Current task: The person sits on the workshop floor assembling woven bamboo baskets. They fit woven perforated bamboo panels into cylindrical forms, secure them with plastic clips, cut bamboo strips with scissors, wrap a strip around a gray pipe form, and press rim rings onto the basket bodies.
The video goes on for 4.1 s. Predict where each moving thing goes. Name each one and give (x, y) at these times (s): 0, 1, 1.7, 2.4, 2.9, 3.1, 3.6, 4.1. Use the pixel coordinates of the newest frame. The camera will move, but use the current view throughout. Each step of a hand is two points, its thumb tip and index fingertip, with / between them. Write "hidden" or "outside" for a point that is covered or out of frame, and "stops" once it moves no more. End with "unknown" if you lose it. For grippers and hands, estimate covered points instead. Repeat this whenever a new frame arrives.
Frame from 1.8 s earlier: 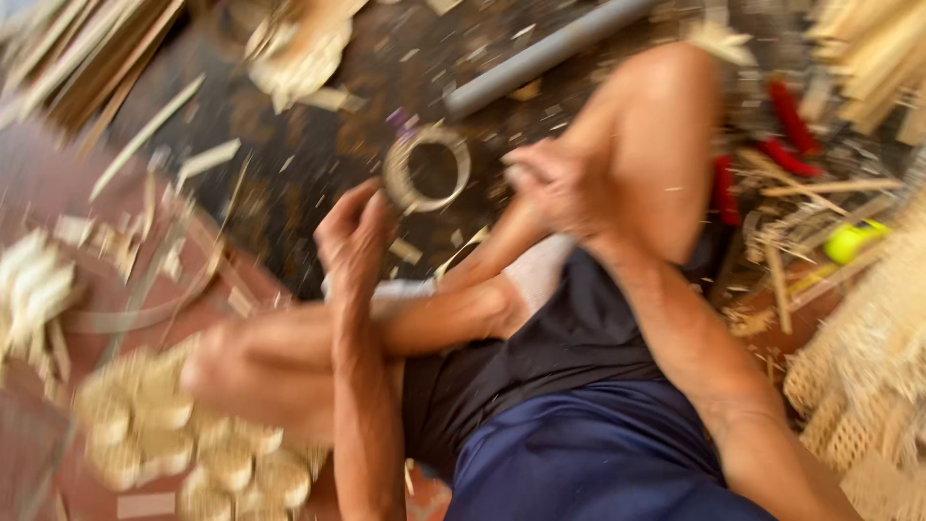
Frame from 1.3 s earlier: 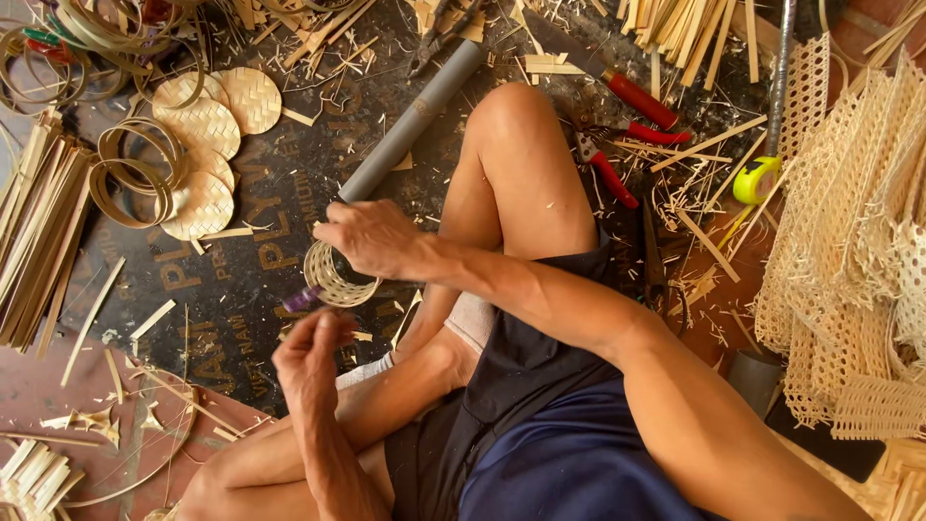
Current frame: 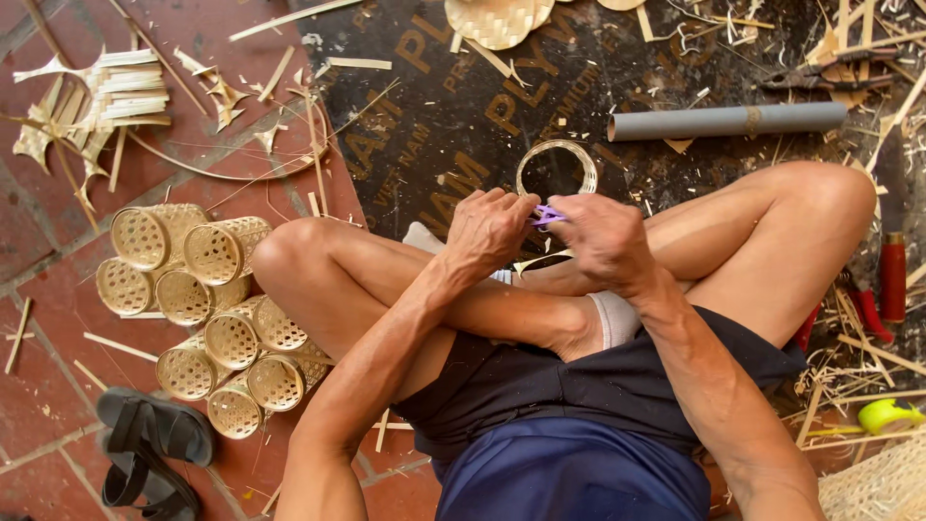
purple plastic clip: (547, 216) (676, 88) stops
left hand: (530, 220)/(534, 201) (460, 194)/(466, 176) (426, 204)/(436, 198) (435, 213)/(432, 195) (455, 213)/(455, 197) (451, 217)/(451, 203) (469, 219)/(468, 206) (467, 218)/(466, 205)
right hand: (547, 225)/(553, 198) (836, 92)/(823, 97) (853, 368)/(848, 358) outside outside outside outside outside

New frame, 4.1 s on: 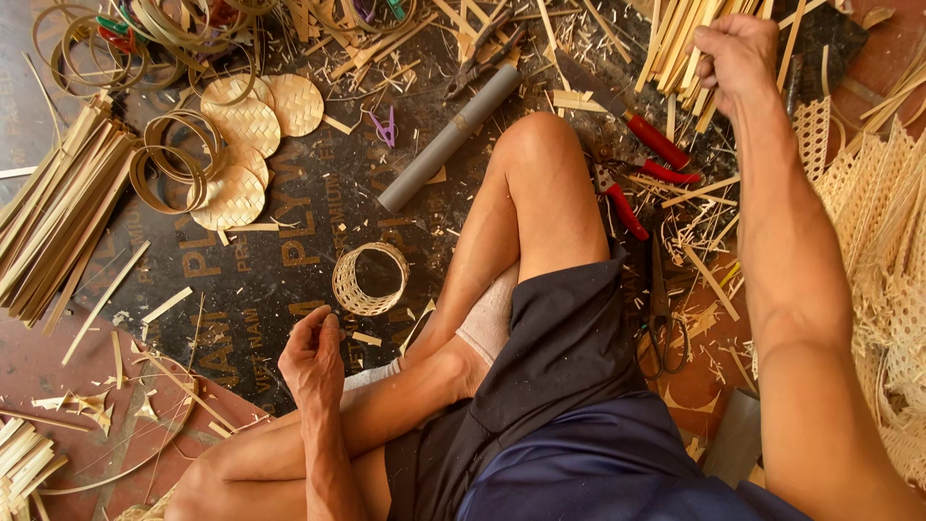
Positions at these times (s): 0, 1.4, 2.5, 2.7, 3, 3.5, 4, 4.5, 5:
red-handled knife: (628, 114) (628, 114) (583, 56) (538, 133) (414, 348) (387, 368) (393, 362) (407, 349) (383, 337)
flexible bamboo rim strip: (700, 51) (497, 244) (387, 305) (353, 324) (353, 343) (333, 358) (326, 351) (319, 344) (312, 336)
left hand: (330, 317)/(326, 308) (460, 330)/(459, 320) (392, 304)/(374, 298) (358, 322)/(334, 320) (359, 339)/(329, 338) (347, 348)/(306, 352) (350, 342)/(309, 346) (351, 343)/(319, 340) (323, 327)/(294, 318)
right hand: (702, 34)/(698, 34) (496, 215)/(493, 203) (580, 82)/(573, 55) (500, 117)/(495, 82) (433, 344)/(395, 325) (393, 369)/(351, 341) (392, 381)/(348, 346) (392, 372)/(349, 332) (322, 365)/(284, 337)

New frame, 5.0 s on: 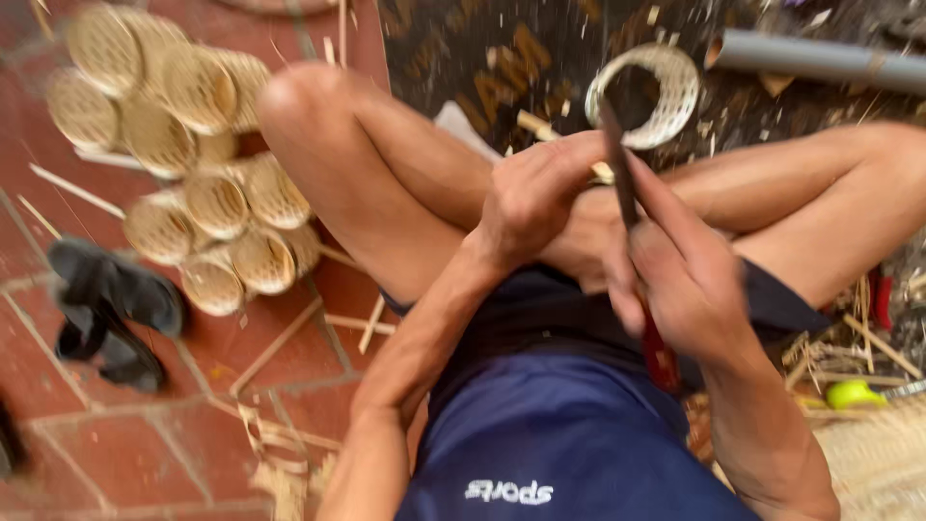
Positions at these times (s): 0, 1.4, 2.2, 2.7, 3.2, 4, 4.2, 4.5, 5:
red-handled knife: (634, 239) hidden outside stops
gray plastic pipe: (822, 61) (822, 61) (869, 78) (831, 98) (758, 128) (867, 261) (813, 297) (778, 139) (825, 232)
flexible bamboo rim strip: (596, 169) hidden outside (872, 249) (789, 318) (761, 157) (720, 176) (701, 198) (703, 291)
left hand: (607, 170)/(619, 139) outside (793, 107)/(797, 59) (768, 121)/(764, 155) (673, 171)/(700, 187) (677, 284)/(705, 255) (677, 293)/(670, 280) (664, 207)/(666, 201) (673, 252)/(721, 275)
right hand: (625, 223)/(595, 145) outside outside outside/(925, 358) (913, 448)/(889, 430) outside outside/(698, 9) (699, 339)/(753, 296) (834, 269)/(820, 280)

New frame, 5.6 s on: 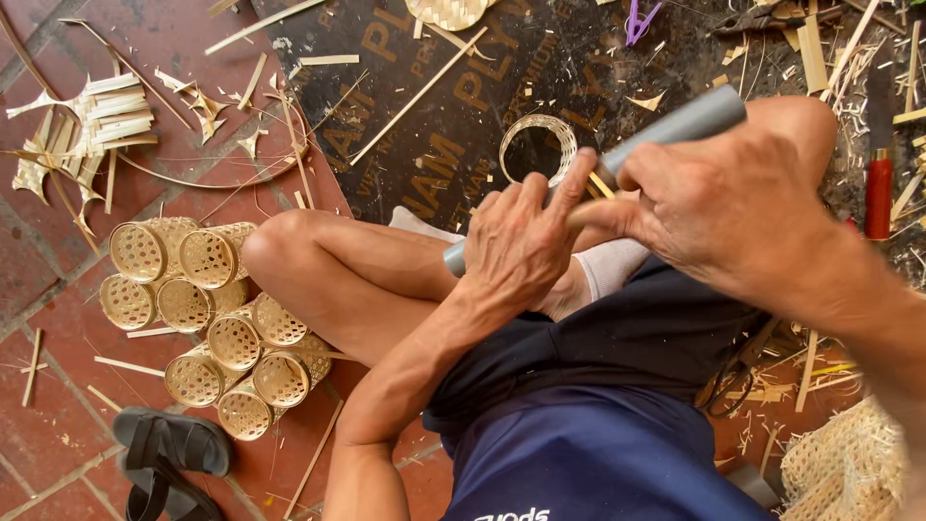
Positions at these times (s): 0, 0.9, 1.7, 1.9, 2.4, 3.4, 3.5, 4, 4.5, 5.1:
gray plastic pipe: (608, 174) (676, 298) (399, 117) (424, 141) (448, 159) stops
flexible bamboo rim strip: (602, 184) (633, 321) (681, 192) (659, 202) (575, 287) (541, 151) stops
left hand: (592, 208)/(592, 148) (625, 296)/(655, 331) (413, 135)/(396, 100) (432, 156)/(411, 135) (542, 294)/(548, 281) (534, 234)/(541, 209) (533, 228)/(541, 204) (537, 220)/(542, 196) (528, 210)/(534, 194) (521, 226)/(531, 197)
right hand: (593, 210)/(650, 198) (636, 292)/(672, 252) (691, 174)/(700, 151) (670, 184)/(687, 146) (597, 275)/(602, 227) (586, 219)/(571, 204) (581, 222)/(566, 209) (579, 229)/(568, 216) (573, 218)/(567, 209) (573, 221)/(564, 207)

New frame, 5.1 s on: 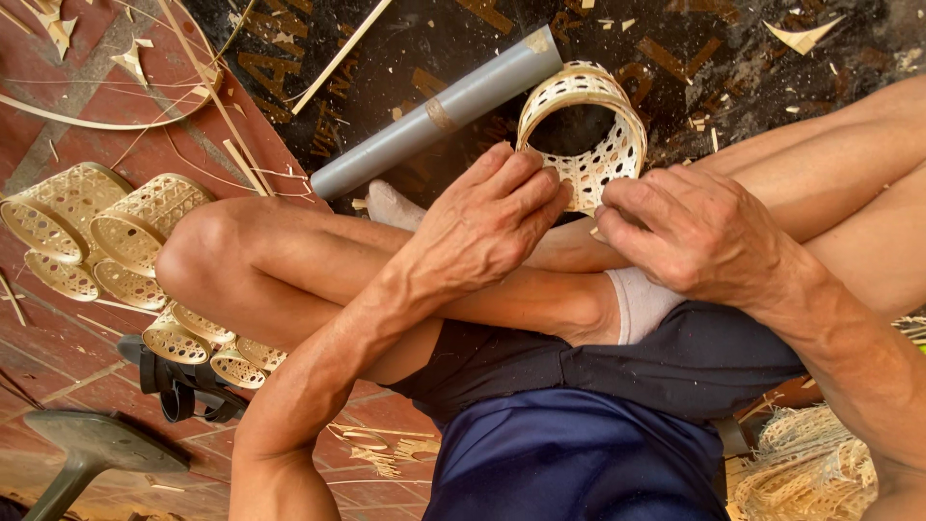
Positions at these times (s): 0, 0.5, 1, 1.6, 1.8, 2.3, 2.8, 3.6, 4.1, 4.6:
woven bamboo basket cylinder: (582, 137) (576, 129) (573, 133) (574, 135) (571, 137) (572, 138) (569, 128) (569, 135) (573, 172) (564, 145)
flexible bamboo rim strip: (583, 97) (575, 121) (572, 124) (573, 124) (570, 120) (571, 112) (573, 95) (570, 94) (600, 127) (565, 105)
left hand: (544, 230)/(565, 184) (543, 240)/(555, 206) (556, 231)/(552, 218) (544, 244)/(556, 212) (541, 242)/(551, 214) (545, 239)/(552, 214) (555, 228)/(558, 207) (559, 219)/(568, 199) (539, 228)/(556, 216) (534, 214)/(542, 205)
right hand: (622, 231)/(613, 214) (617, 234)/(612, 219) (618, 238)/(611, 220) (616, 239)/(612, 221) (614, 247)/(607, 227) (611, 235)/(608, 218) (602, 211)/(598, 188) (614, 208)/(596, 186) (627, 232)/(613, 223) (629, 224)/(617, 209)

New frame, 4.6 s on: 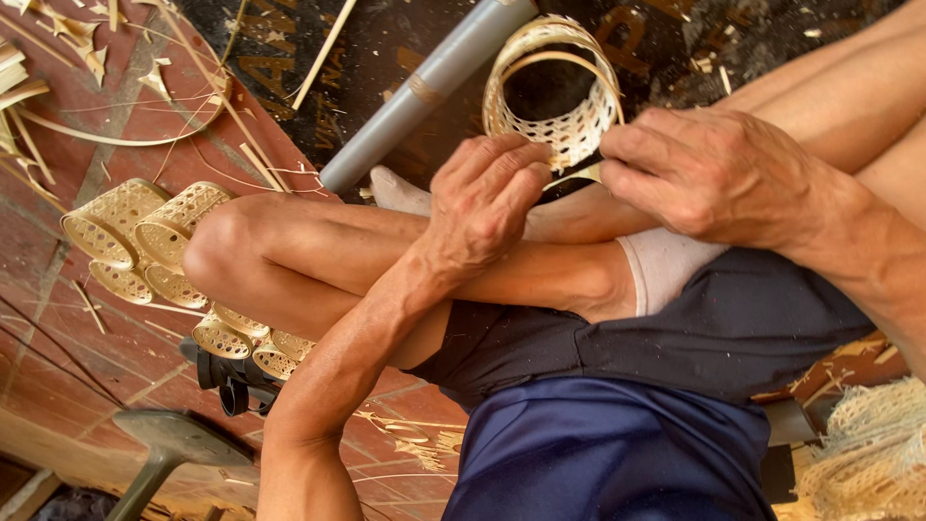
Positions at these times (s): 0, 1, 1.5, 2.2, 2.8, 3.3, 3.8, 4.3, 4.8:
woven bamboo basket cylinder: (551, 93) (562, 86) (568, 101) (568, 112) (567, 120) (569, 124) (558, 136) stops
flexible bamboo rim strip: (557, 55) (574, 47) (566, 49) (565, 91) (562, 113) (566, 124) (561, 113) stops
left hand: (536, 178)/(543, 167) (544, 176)/(554, 161) (538, 179)/(561, 164) (555, 197)/(559, 191) (560, 216)/(561, 205) (565, 211)/(583, 191) (547, 206)/(560, 188) (529, 234)/(535, 212) (545, 223)/(549, 216)
right hand: (641, 178)/(624, 162) (638, 142)/(623, 112) (644, 174)/(624, 162) (624, 208)/(613, 192) (619, 220)/(610, 201) (625, 234)/(609, 215) (619, 230)/(608, 209) (621, 223)/(604, 203) (616, 237)/(607, 220)

